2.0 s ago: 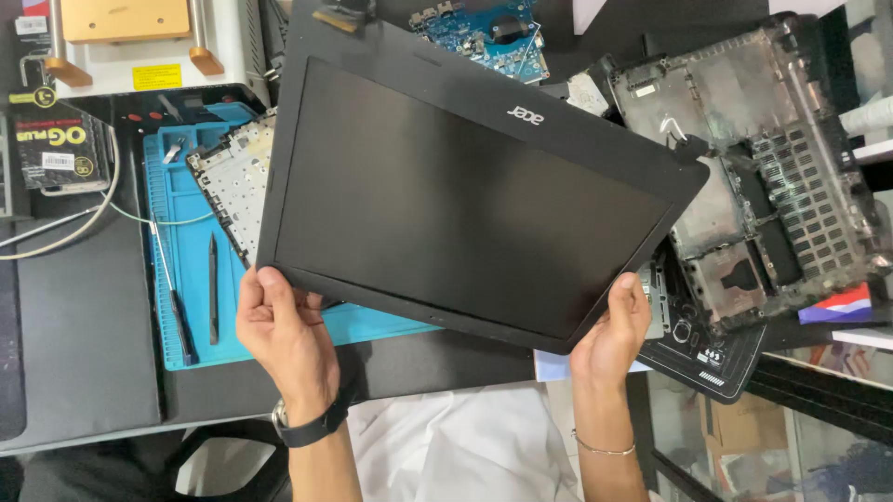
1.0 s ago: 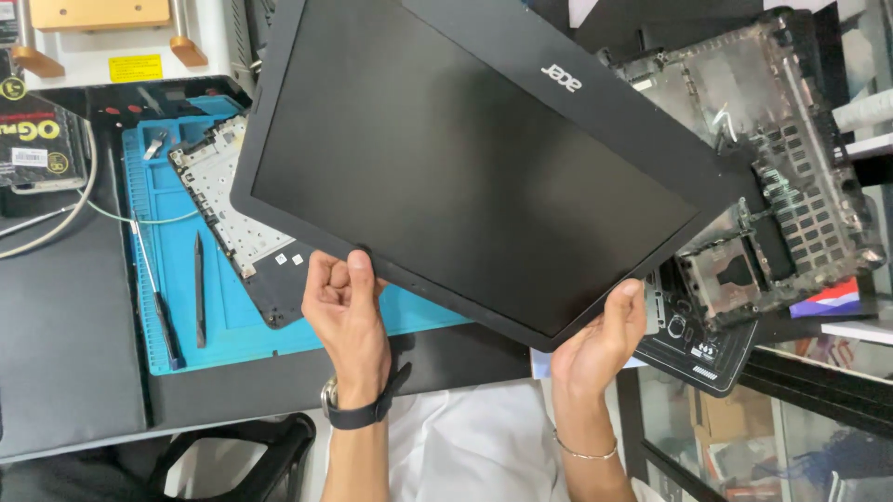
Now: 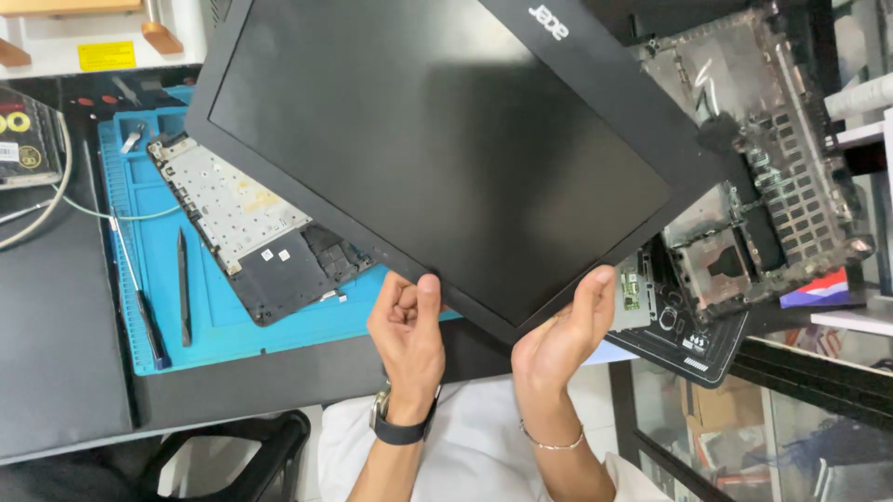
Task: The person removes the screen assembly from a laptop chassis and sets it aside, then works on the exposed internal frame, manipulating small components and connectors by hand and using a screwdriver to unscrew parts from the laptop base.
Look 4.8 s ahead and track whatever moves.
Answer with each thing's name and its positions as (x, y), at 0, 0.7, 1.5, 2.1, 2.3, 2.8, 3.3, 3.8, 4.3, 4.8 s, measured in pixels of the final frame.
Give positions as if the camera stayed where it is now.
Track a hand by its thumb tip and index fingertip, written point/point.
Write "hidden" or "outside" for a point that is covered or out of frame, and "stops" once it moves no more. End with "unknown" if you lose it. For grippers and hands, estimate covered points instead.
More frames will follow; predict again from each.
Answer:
black Acer laptop screen assembly: (440, 132) (376, 122) (433, 145) (452, 229) (465, 216) (593, 173) (614, 177) (610, 164) (572, 158) (254, 264)
left hand: (429, 280)/(432, 288) (444, 318)/(433, 292) (307, 310)/(323, 293) (177, 332)/(227, 325) (229, 286)/(268, 307) (359, 262)/(361, 295) (385, 272)/(395, 294) (418, 306)/(426, 317) (370, 290)/(364, 286) (189, 406)/(243, 323)
right hand: (610, 270)/(590, 242) (582, 263)/(561, 229) (485, 307)/(502, 260) (531, 289)/(535, 248) (545, 269)/(545, 242) (612, 277)/(642, 240) (619, 280)/(655, 240) (615, 270)/(638, 237) (666, 302)/(669, 271) (393, 360)/(396, 363)

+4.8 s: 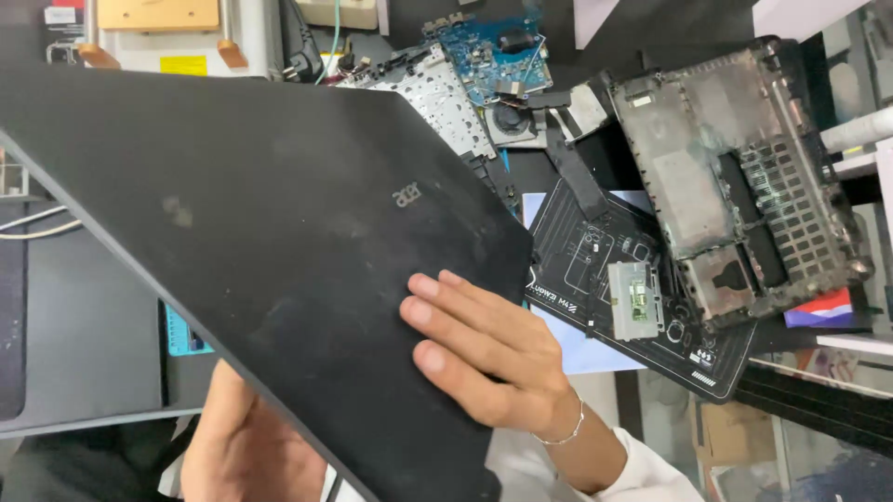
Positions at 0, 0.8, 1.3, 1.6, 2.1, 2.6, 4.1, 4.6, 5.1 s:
black Acer laptop screen assembly: (300, 251) (584, 128) (469, 263) (396, 313) (418, 270) (301, 194) (662, 223) (628, 212) (491, 281)
black laptop palmrest frame with silver keyboard plate: (440, 105) (440, 105) (440, 105) (440, 105) (440, 105) (440, 105) (349, 205) hidden hidden
left hand: (233, 377)/(277, 311) (281, 294)/(270, 246) (317, 364)/(309, 304) (298, 336)/(283, 323) (249, 356)/(218, 317) (252, 310)/(228, 307) (242, 264)/(229, 259) unknown
right hand: (420, 347)/(428, 343) (664, 245)/(705, 228) (597, 271)/(582, 237) (522, 302)/(513, 276) (546, 311)/(548, 295) (522, 333)/(498, 286) (790, 335)/(761, 297) (763, 315)/(729, 279) (590, 253)/(566, 240)

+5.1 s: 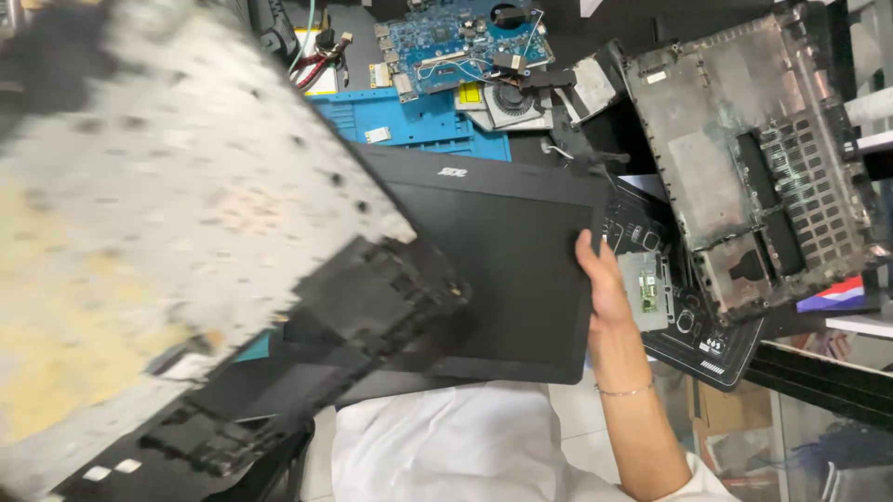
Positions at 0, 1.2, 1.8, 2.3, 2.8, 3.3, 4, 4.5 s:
black Acer laptop screen assembly: (481, 272) (443, 335) hidden hidden hidden hidden hidden hidden
black laptop palmrest frame with silver keyboard plate: hidden (403, 277) (396, 263) (401, 266) (406, 257) (418, 274) (409, 265) (410, 267)
right hand: (585, 237)/(559, 222) (526, 201)/(534, 186) (517, 204)/(530, 193) (526, 209)/(535, 184) (549, 231)/(523, 189) (512, 207)/(505, 162) (520, 220)/(512, 177) (546, 218)/(516, 183)

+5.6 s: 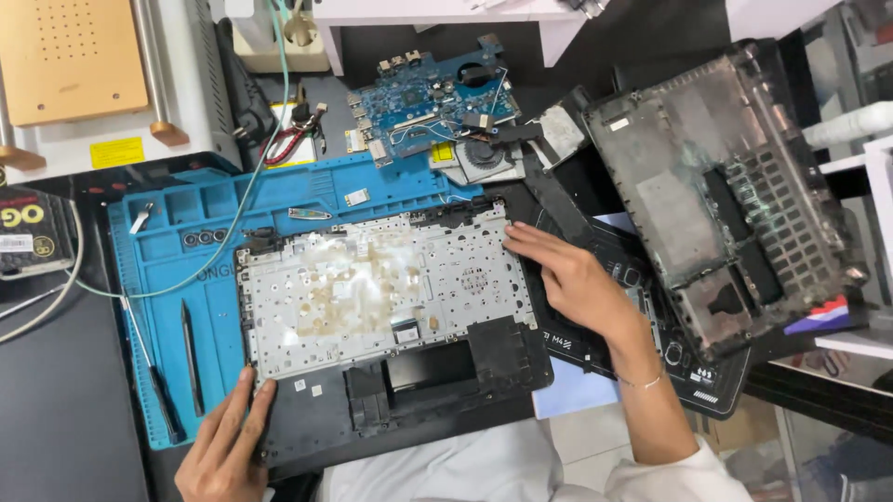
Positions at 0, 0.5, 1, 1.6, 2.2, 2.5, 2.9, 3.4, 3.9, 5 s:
black laptop palmrest frame with silver keyboard plate: (393, 323) (391, 340) (394, 339) (383, 335) (375, 335) (371, 336) (374, 334) (395, 326) (383, 324) (411, 327)
left hand: (240, 455)/(267, 387) (251, 456)/(267, 396) (246, 466)/(269, 398) (211, 445)/(228, 397) (223, 440)/(233, 394) (216, 437)/(225, 389) (213, 440)/(224, 386) (246, 445)/(268, 379) (289, 383)/(286, 342) (262, 257)/(265, 251)
right hand: (541, 264)/(510, 237) (485, 228)/(487, 201) (475, 231)/(478, 198) (277, 265)/(243, 257) (269, 261)/(254, 254) (263, 250)/(259, 244) (280, 250)/(276, 248) (382, 310)/(368, 282) (477, 291)/(458, 288) (510, 222)/(510, 208)

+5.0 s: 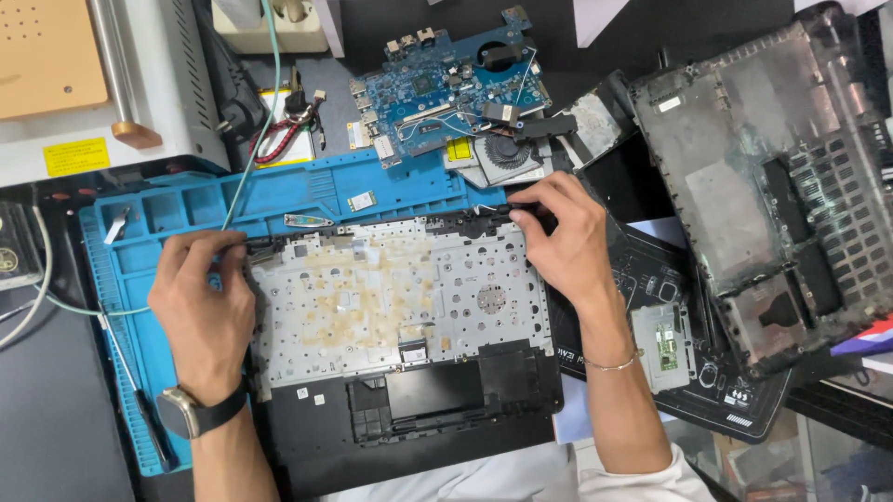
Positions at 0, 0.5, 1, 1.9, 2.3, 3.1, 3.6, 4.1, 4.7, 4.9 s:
left hand: (233, 250)/(236, 244) (240, 246)/(240, 238) (255, 256)/(243, 237) (257, 251)/(243, 235) (254, 253)/(241, 237) (252, 255)/(240, 236) (256, 256)/(242, 235) (249, 263)/(229, 238) stops
right hand: (516, 213)/(517, 197) (528, 209)/(529, 193) (515, 239)/(532, 194) (555, 194)/(566, 196) (541, 196)/(555, 228) (534, 222)/(545, 224) (533, 226)/(549, 228) (524, 221)/(541, 221) stops

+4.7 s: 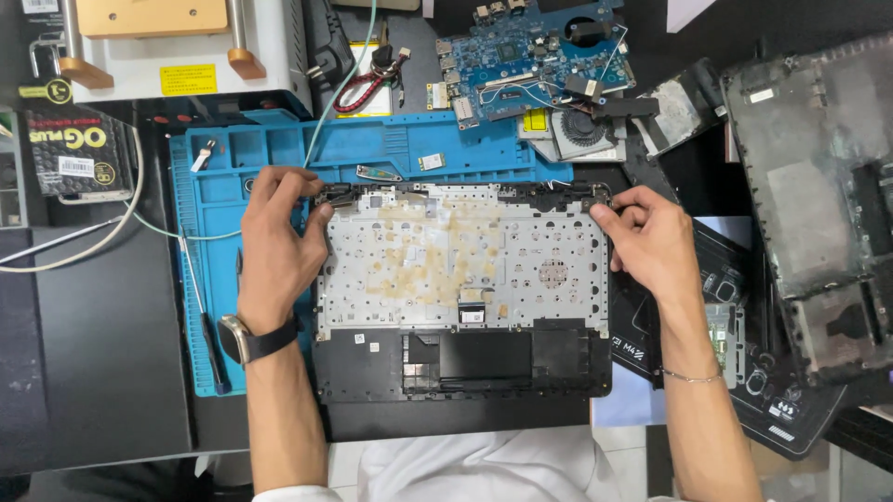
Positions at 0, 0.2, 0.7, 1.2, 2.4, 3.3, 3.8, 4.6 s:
black laptop palmrest frame with silver keyboard plate: (463, 293) (460, 295) (459, 292) (456, 292) (464, 312) (468, 313) (467, 312) (433, 297)
left hand: (325, 211)/(314, 188) (324, 208)/(313, 188) (295, 198)/(299, 190) (320, 203)/(305, 191) (341, 198)/(351, 227) (339, 199)/(363, 225) (350, 213)/(366, 218) (323, 211)/(348, 200)
right hand: (593, 210)/(607, 214) (593, 212)/(610, 215) (363, 228)/(365, 178) (351, 226)/(362, 179) (365, 230)/(381, 200) (368, 233)/(386, 208) (373, 230)/(389, 212) (349, 213)/(373, 210)

